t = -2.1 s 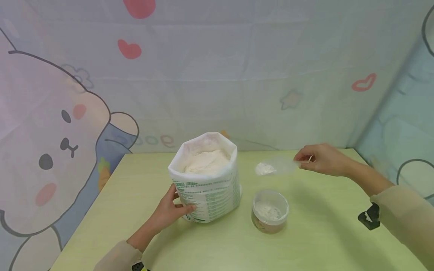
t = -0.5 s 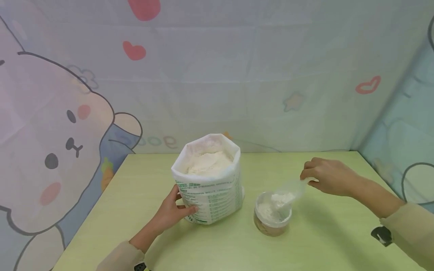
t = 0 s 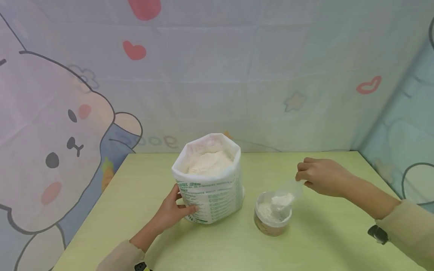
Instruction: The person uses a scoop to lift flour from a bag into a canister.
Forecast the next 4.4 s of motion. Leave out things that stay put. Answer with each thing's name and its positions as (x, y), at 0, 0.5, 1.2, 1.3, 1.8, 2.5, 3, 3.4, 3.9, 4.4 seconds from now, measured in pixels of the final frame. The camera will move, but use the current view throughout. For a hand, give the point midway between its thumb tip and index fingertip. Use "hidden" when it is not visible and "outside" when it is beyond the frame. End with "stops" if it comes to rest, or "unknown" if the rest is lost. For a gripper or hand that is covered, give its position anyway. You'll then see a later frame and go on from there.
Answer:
translucent plastic scoop: (289, 193) (286, 195) (284, 194) (284, 194) (283, 194) (279, 192) (279, 191) (279, 184) (276, 164) (266, 145)
right hand: (297, 179) (294, 177) (293, 175) (293, 175) (293, 175) (289, 173) (288, 175) (289, 174) (289, 160) (280, 142)

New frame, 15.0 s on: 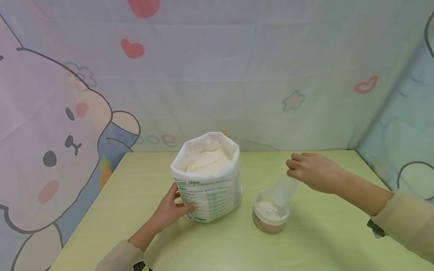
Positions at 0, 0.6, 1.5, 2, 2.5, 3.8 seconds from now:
translucent plastic scoop: (283, 189) (282, 188) (279, 185) (274, 174) (272, 158) (236, 135)
right hand: (291, 170) (292, 175) (290, 180) (287, 171) (284, 156) (249, 128)

